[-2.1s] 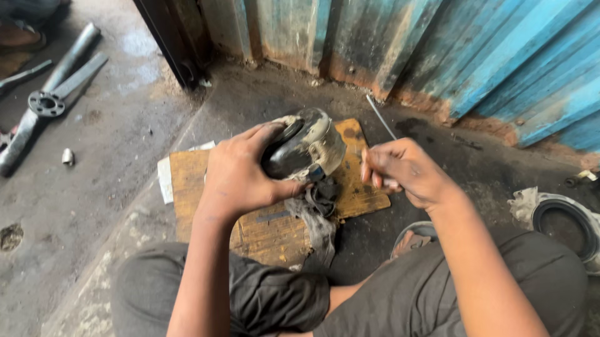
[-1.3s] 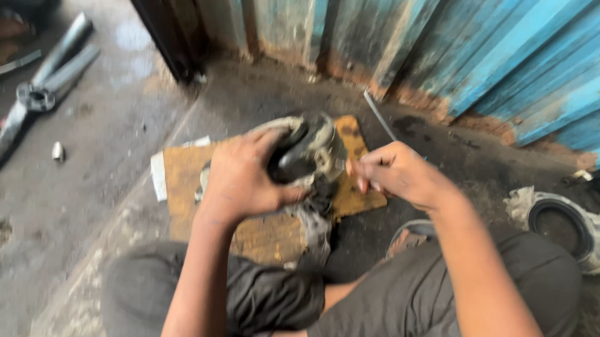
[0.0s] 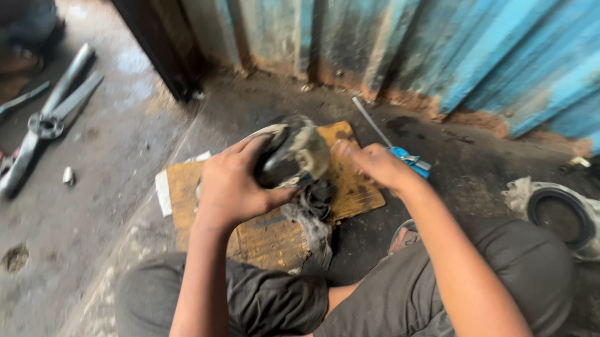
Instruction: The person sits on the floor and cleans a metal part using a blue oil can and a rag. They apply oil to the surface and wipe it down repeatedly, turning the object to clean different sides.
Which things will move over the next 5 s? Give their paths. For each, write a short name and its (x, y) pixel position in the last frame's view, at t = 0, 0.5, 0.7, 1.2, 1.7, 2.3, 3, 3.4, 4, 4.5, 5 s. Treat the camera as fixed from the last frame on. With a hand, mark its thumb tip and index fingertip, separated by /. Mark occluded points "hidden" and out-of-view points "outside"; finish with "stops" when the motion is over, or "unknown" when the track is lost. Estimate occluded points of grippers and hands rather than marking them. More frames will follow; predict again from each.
black engine fan cover: (289, 153) (275, 147) (272, 146) (262, 146) (252, 141) (217, 151) (220, 171) (220, 174) (218, 178) (216, 166) (211, 130)
blue oil can: (406, 161) (406, 161) (406, 161) (388, 161) (373, 155) (342, 172) (346, 178) (353, 177) (357, 176) (375, 148) (410, 163)
left hand: (289, 193)/(271, 134) (278, 185)/(251, 128) (274, 184)/(246, 126) (268, 183)/(238, 125) (257, 176)/(226, 124) (211, 188)/(197, 132) (203, 188)/(201, 142) (202, 190)/(199, 143) (189, 196)/(197, 145) (142, 194)/(163, 141) (126, 180)/(144, 119)
right hand: (339, 155)/(371, 179) (399, 137)/(417, 140) (416, 138)/(427, 148) (418, 137)/(418, 150) (419, 108)/(414, 123) (399, 128)/(391, 146) (401, 128)/(392, 137) (407, 127)/(404, 134) (407, 126)/(403, 137) (427, 118)/(421, 124) (448, 160)/(453, 164)

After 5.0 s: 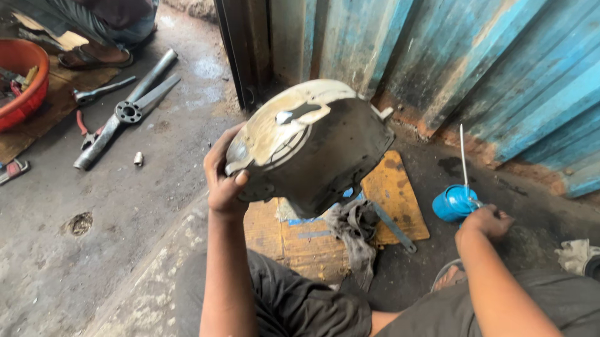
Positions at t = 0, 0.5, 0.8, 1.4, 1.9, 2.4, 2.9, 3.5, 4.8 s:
black engine fan cover: (309, 145) (314, 142) (309, 149) (305, 149) (308, 144) (306, 142) (301, 144) (293, 135) (312, 153)
left hand: (243, 176)/(251, 128) (289, 167)/(276, 128) (293, 172)/(279, 134) (308, 170)/(284, 134) (310, 170)/(284, 133) (307, 169)/(283, 134) (303, 171)/(282, 134) (304, 155)/(271, 130) (318, 177)/(291, 141)
right hand: (497, 206)/(502, 211) (398, 119)/(376, 87) (375, 113)/(373, 84) (349, 116)/(318, 110) (348, 130)/(365, 88) (359, 130)/(354, 85) (369, 117)/(350, 83) (358, 131)/(355, 95) (381, 132)/(378, 90)

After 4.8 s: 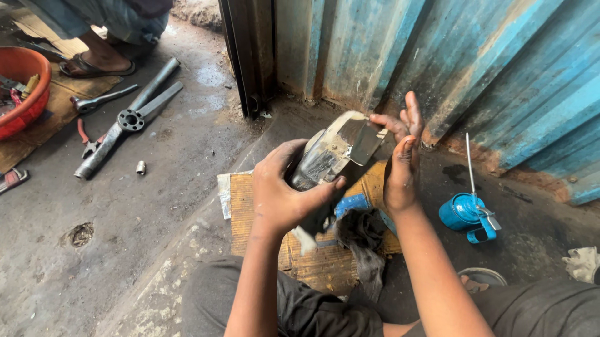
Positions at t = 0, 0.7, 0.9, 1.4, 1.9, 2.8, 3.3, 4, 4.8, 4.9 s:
black engine fan cover: (336, 157) (339, 146) (341, 156) (333, 153) (335, 152) (346, 156) (348, 181) (356, 202) (376, 190) (377, 192)
left hand: (341, 181)/(313, 143) (340, 180)/(312, 136) (341, 188)/(315, 144) (334, 185)/(309, 144) (334, 186)/(310, 146) (345, 189)/(321, 144) (331, 215)/(329, 155) (317, 241)/(338, 175) (363, 236)/(356, 168) (362, 236)/(360, 168)
right hand: (409, 138)/(404, 95) (410, 164)/(391, 124) (406, 167)/(425, 113) (406, 179)/(401, 113) (395, 159)/(397, 101) (471, 173)/(395, 174) (426, 164)/(361, 170) (445, 216)/(380, 184) (416, 268)/(403, 181) (495, 269)/(403, 201)

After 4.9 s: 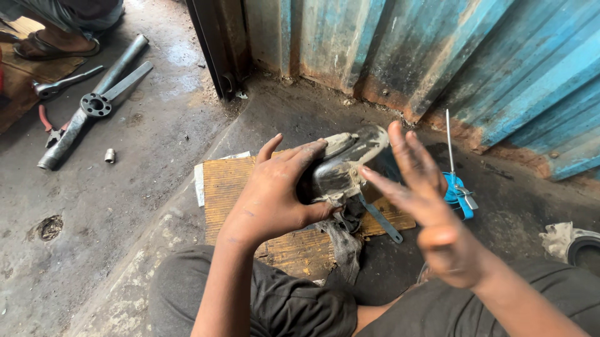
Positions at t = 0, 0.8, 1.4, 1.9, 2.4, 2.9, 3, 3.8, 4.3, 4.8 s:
black engine fan cover: (342, 167) (331, 198) (328, 184) (327, 186) (326, 184) (341, 174) (345, 164) (371, 156) (368, 150) (380, 144)
left hand: (328, 212)/(325, 143) (298, 217)/(323, 158) (301, 182)/(320, 138) (303, 187)/(320, 145) (303, 187)/(323, 143) (326, 184)/(338, 138) (332, 187)/(337, 132) (350, 182)/(349, 127) (354, 195)/(347, 121) (373, 184)/(367, 112)
right hand: (445, 236)/(367, 175) (380, 253)/(336, 198) (367, 203)/(323, 155) (376, 225)/(338, 177) (361, 214)/(327, 185) (352, 223)/(366, 177) (356, 213)/(373, 167) (384, 221)/(389, 164) (441, 149)/(399, 127) (454, 142)/(412, 123)

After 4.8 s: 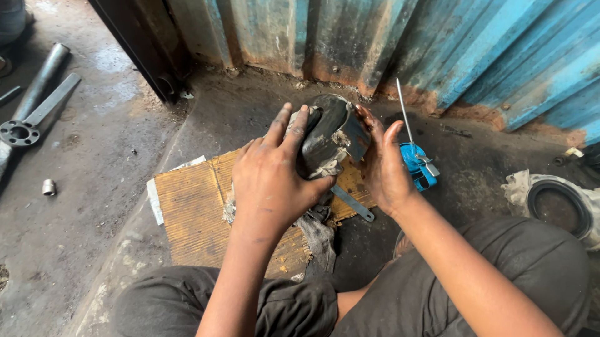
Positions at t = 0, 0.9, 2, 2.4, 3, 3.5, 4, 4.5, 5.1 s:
black engine fan cover: (323, 139) (305, 149) (301, 148) (296, 150) (293, 151) (277, 150) (272, 151) (284, 157) (270, 138)
left hand: (325, 183)/(302, 106) (314, 183)/(273, 123) (324, 185)/(282, 124) (329, 187)/(280, 130) (320, 182)/(277, 128) (307, 181)/(266, 132) (287, 185)/(250, 138) (308, 189)/(273, 135) (273, 164)/(238, 118)
right hand: (402, 121)/(359, 106) (415, 125)/(351, 115) (395, 149)/(334, 152) (336, 186)/(314, 130) (339, 173)/(322, 141) (312, 181)/(302, 138) (360, 184)/(329, 145) (354, 173)/(312, 153) (368, 148)/(356, 139)

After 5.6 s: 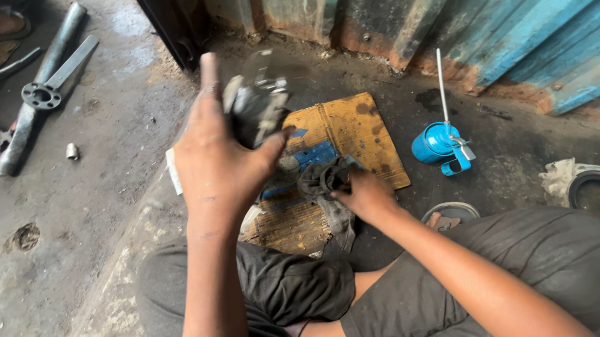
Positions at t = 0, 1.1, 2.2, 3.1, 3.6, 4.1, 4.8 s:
black engine fan cover: (255, 110) (278, 132) (247, 169) (257, 168) (255, 149) (251, 147) (247, 158)
grey rag: (328, 192) (398, 175) (329, 168) (288, 199) (293, 175) (303, 170) (300, 183)
left hand: (283, 135)/(196, 51) (299, 193)/(297, 103) (174, 153)/(173, 173) (185, 146)/(181, 149) (177, 151)/(182, 148) (174, 156)/(181, 151) (169, 170)/(176, 164)
right hand: (334, 197)/(351, 172) (452, 113)/(442, 105) (315, 110)/(311, 91) (311, 163)/(309, 140) (299, 102)/(292, 97) (304, 99)/(297, 93) (293, 172)/(301, 149)

